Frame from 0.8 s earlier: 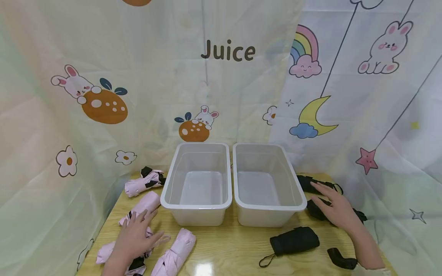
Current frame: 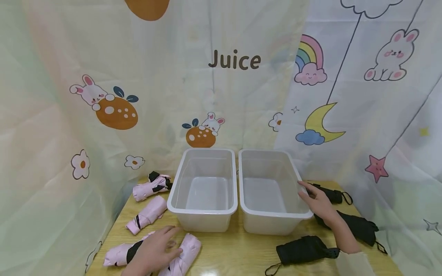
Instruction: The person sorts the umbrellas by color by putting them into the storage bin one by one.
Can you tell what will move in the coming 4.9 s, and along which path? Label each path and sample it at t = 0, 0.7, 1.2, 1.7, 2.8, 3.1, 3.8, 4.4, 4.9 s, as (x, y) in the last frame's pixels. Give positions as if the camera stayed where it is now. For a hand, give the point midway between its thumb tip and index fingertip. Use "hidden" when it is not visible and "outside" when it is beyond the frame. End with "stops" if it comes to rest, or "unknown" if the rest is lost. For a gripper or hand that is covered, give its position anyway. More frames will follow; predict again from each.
pink folded umbrella: (182, 258) (182, 256) (183, 254) (182, 252) (184, 249) (189, 241) (190, 182) (206, 163) (209, 164)
left hand: (182, 240) (190, 246) (191, 256) (192, 252) (193, 250) (197, 243) (197, 184) (213, 164) (216, 164)

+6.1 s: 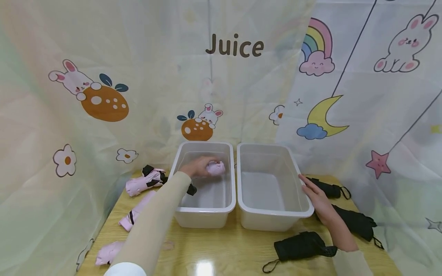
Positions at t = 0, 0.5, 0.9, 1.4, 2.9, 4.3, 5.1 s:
pink folded umbrella: (211, 169) (211, 171) (210, 174) (212, 179) stops
pink and black folded umbrella: (112, 252) (112, 252) (112, 252) (112, 252) (112, 252) (134, 250) (139, 250)
left hand: (217, 170) (218, 171) (215, 172) (213, 167) (147, 222) (143, 249) (146, 244)

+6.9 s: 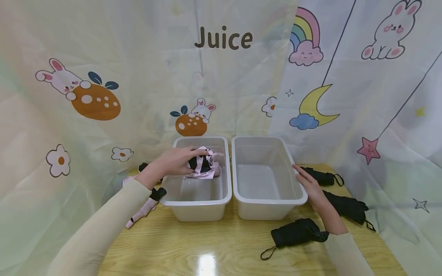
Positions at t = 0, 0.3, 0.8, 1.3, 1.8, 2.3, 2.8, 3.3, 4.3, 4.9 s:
pink and black folded umbrella: (198, 163) (202, 166) (206, 172) (207, 175) (207, 178) (206, 178) (203, 181) stops
left hand: (202, 164) (208, 167) (213, 173) (214, 176) (214, 180) (211, 178) (203, 164) (172, 149) (145, 204) (150, 200)

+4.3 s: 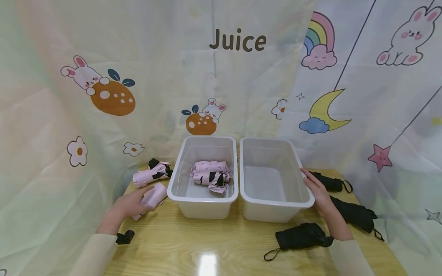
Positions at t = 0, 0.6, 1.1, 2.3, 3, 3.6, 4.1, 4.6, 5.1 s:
pink folded umbrella with thin black stripe: (149, 200) (152, 200) (154, 198) (152, 200) (141, 184) (155, 153) (185, 137) (203, 144) (210, 155)
left hand: (154, 198) (159, 195) (161, 195) (161, 196) (151, 181) (166, 153) (193, 138) (211, 145) (218, 156)

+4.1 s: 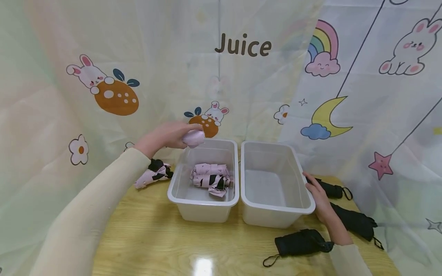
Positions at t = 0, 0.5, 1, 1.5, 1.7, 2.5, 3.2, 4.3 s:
pink folded umbrella with thin black stripe: (188, 139) (206, 146) (212, 157) (213, 160) (216, 161) (214, 160) (211, 162) (211, 162)
left hand: (195, 139) (213, 148) (220, 158) (225, 164) (227, 165) (222, 156) (192, 143) (159, 175)

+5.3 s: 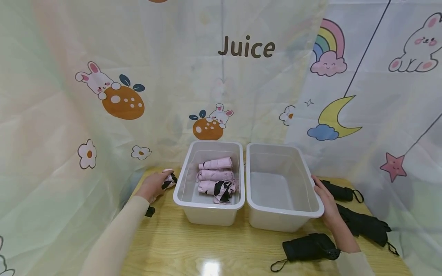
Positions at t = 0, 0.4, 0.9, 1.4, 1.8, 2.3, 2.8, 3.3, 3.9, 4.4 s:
pink and black folded umbrella: (162, 182) (161, 184) (157, 170) (162, 150) (184, 146) (207, 151) (215, 159) (219, 167) (218, 173) (218, 175)
left hand: (169, 182) (166, 183) (164, 170) (168, 152) (189, 148) (211, 153) (219, 160) (224, 167) (224, 175) (225, 177)

